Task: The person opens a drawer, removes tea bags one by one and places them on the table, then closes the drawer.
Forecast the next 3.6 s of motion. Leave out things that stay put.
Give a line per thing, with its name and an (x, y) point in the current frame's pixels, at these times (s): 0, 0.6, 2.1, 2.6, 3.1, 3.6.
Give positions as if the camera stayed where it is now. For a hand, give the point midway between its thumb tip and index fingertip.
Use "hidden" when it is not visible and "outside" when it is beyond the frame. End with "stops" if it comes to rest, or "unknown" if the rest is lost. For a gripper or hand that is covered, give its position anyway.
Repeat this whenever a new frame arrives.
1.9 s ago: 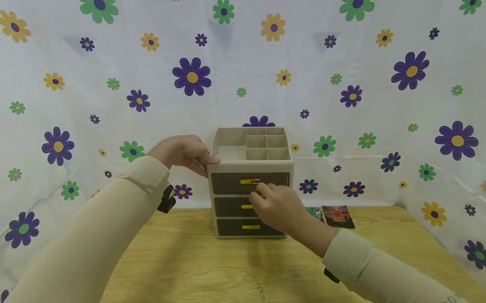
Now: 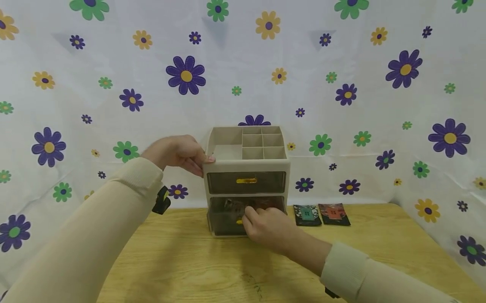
translucent drawer with gold handle: (246, 222) (247, 231) (247, 246) stops
red and black tea bag: (264, 205) (264, 205) (264, 205) (263, 226) (261, 224) (287, 207)
right hand: (240, 215) (242, 223) (248, 213) (254, 222) (251, 213) (274, 190)

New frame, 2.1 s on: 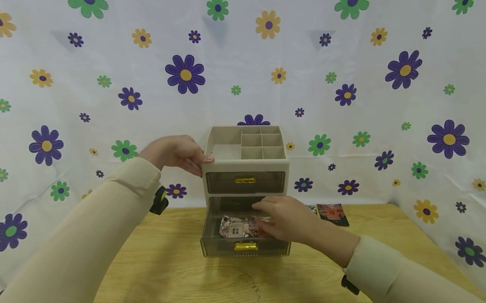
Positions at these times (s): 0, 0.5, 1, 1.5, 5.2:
red and black tea bag: (263, 226) (261, 226) (261, 224) (286, 208) (358, 213)
right hand: (246, 213) (253, 222) (250, 213) (273, 190) (344, 217)

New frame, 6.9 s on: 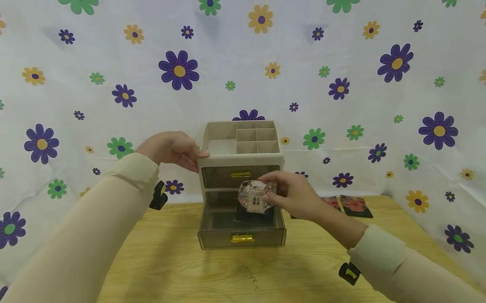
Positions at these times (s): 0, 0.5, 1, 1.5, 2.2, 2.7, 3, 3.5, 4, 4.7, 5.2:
translucent drawer with gold handle: (242, 238) (242, 238) (242, 238) (242, 238) (242, 238) (242, 238) (242, 238) (242, 238) (242, 239) (242, 226) (241, 211)
beige and black tea bag: (255, 201) (308, 189) (318, 210) (317, 224) (321, 229) stops
right hand: (253, 188) (302, 179) (307, 195) (304, 209) (308, 213) (311, 208) (306, 199) (273, 200) (258, 226) (253, 213) (251, 199)

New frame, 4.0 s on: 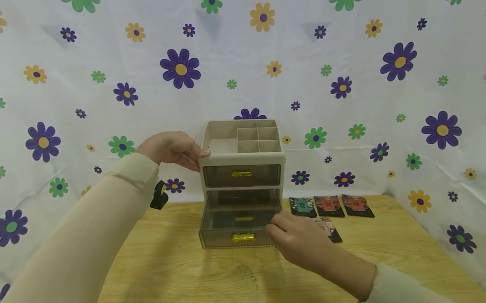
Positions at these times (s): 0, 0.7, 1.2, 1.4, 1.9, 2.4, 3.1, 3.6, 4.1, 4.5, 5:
translucent drawer with gold handle: (243, 238) (243, 225) (242, 210) (243, 202) stops
translucent drawer with gold handle: hidden hidden (243, 219) (243, 219) (243, 219) (243, 219) (243, 236) (243, 247) (243, 256) stops
red and black tea bag: hidden hidden hidden hidden hidden hidden (257, 226) (257, 226) (257, 226) (256, 232) (254, 237)
right hand: (259, 225) (254, 212) (252, 198) (251, 192) (246, 206) (239, 212) (236, 231) (237, 242) (238, 252) (238, 238) (243, 231)

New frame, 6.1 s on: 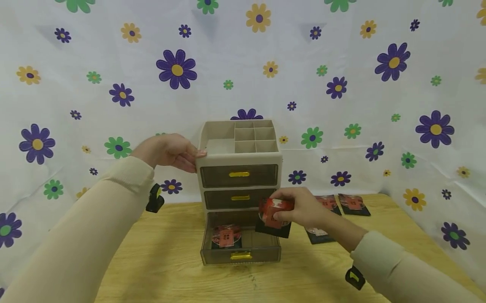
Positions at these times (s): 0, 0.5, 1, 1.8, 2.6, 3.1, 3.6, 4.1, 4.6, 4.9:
red and black tea bag: (274, 216) (339, 216) (359, 227) (351, 230) stops
right hand: (263, 206) (318, 203) (337, 214) (331, 214) (325, 221) (315, 209) (265, 212) (223, 233) (219, 236) (221, 238)

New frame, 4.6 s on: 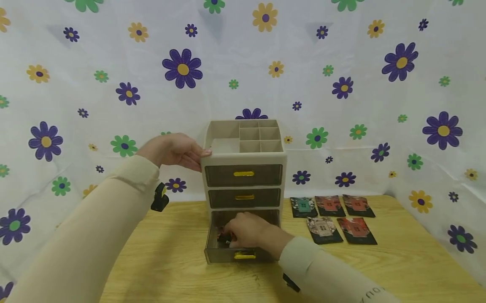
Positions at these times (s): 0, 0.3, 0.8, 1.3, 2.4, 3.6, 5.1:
red and black tea bag: (226, 237) (228, 236) (228, 233) (235, 229) (349, 250) (352, 263) (355, 259)
right hand: (223, 236) (225, 237) (227, 232) (237, 224) (336, 246) (338, 270) (257, 238)

